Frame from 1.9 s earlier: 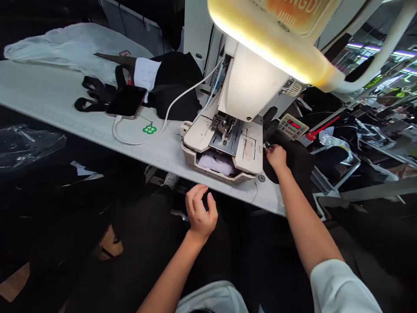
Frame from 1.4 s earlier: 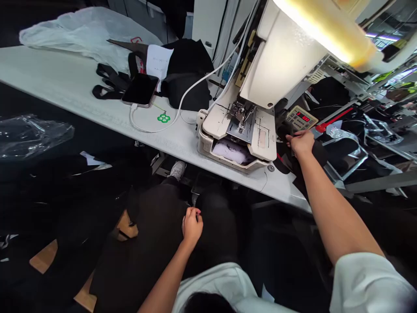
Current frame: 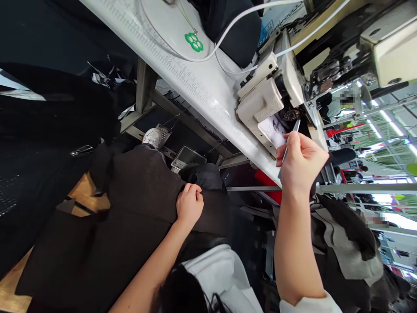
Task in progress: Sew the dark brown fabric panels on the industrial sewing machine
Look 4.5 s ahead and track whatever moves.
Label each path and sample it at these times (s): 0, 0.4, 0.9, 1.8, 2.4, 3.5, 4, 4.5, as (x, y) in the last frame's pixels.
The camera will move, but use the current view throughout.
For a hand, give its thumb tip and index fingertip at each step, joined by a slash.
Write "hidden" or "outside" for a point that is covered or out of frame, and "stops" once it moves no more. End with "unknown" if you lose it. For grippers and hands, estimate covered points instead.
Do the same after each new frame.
metal tweezers: (292, 137) (295, 136) (291, 136) (299, 133) (294, 132) (303, 145) (296, 143) (294, 140)
right hand: (295, 130)/(282, 139) (295, 134)/(283, 141) (292, 132)/(280, 140) (298, 131)/(289, 138) (295, 130)/(285, 137) (303, 126)/(298, 136) (302, 129)/(291, 139) (298, 135)/(286, 143)

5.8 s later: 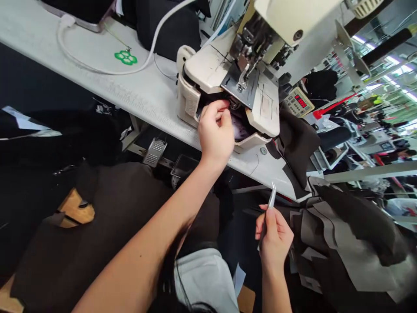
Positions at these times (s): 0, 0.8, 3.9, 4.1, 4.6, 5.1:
metal tweezers: (271, 203) (272, 209) (242, 123) (244, 123) (245, 122) (235, 135)
left hand: (224, 113)/(229, 105) (238, 106)/(231, 111) (235, 101)/(226, 111) (234, 104)/(231, 110) (230, 101)/(229, 111) (222, 111)/(217, 120)
right hand: (269, 210)/(261, 207) (271, 217)/(262, 215) (245, 121)/(234, 142) (243, 123)/(235, 142) (244, 123)/(233, 138) (234, 144)/(224, 151)

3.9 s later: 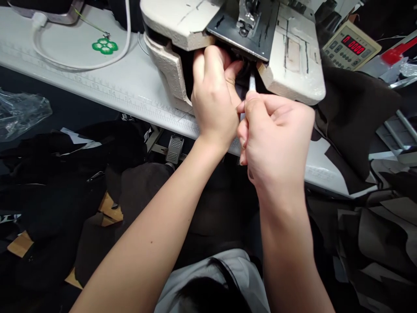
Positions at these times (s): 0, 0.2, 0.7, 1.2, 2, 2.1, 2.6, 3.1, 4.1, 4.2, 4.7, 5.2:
metal tweezers: (252, 89) (254, 88) (256, 85) (242, 113) (236, 93) (233, 91) (226, 84) (232, 127) (167, 202) (157, 234) (248, 181) hidden
metal bobbin case: hidden hidden hidden (212, 75) (199, 187) (192, 194) stops
left hand: (239, 59)/(226, 77) (239, 63)/(233, 75) (232, 61)/(229, 75) (213, 74)/(212, 95) (198, 183)/(190, 184) (195, 187)/(189, 190) (192, 187)/(188, 190) (192, 187)/(188, 191) (192, 187)/(188, 190) (192, 187)/(189, 190) (191, 188)/(188, 190) (189, 188)/(192, 185)
right hand: (257, 85)/(240, 124) (255, 89)/(243, 124) (255, 89)/(238, 118) (241, 128)/(226, 142) (231, 110)/(228, 116) (229, 105)/(230, 112) (223, 101)/(233, 134) (229, 138)/(232, 162) (176, 211)/(184, 232) (173, 244)/(177, 256) (245, 177)/(244, 185) unknown

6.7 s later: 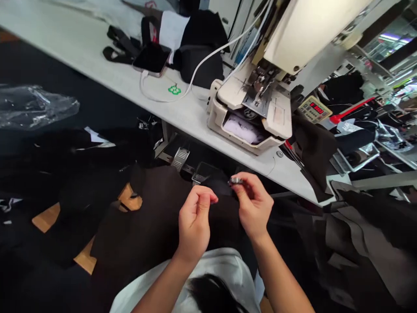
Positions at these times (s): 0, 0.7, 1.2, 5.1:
metal bobbin case: (236, 181) (250, 118) hidden hidden
left hand: (211, 195)/(218, 205) (199, 201)/(197, 211) (192, 198)/(192, 209) unknown
right hand: (237, 182)/(235, 178) (247, 115)/(246, 116) (250, 112)/(254, 109) unknown

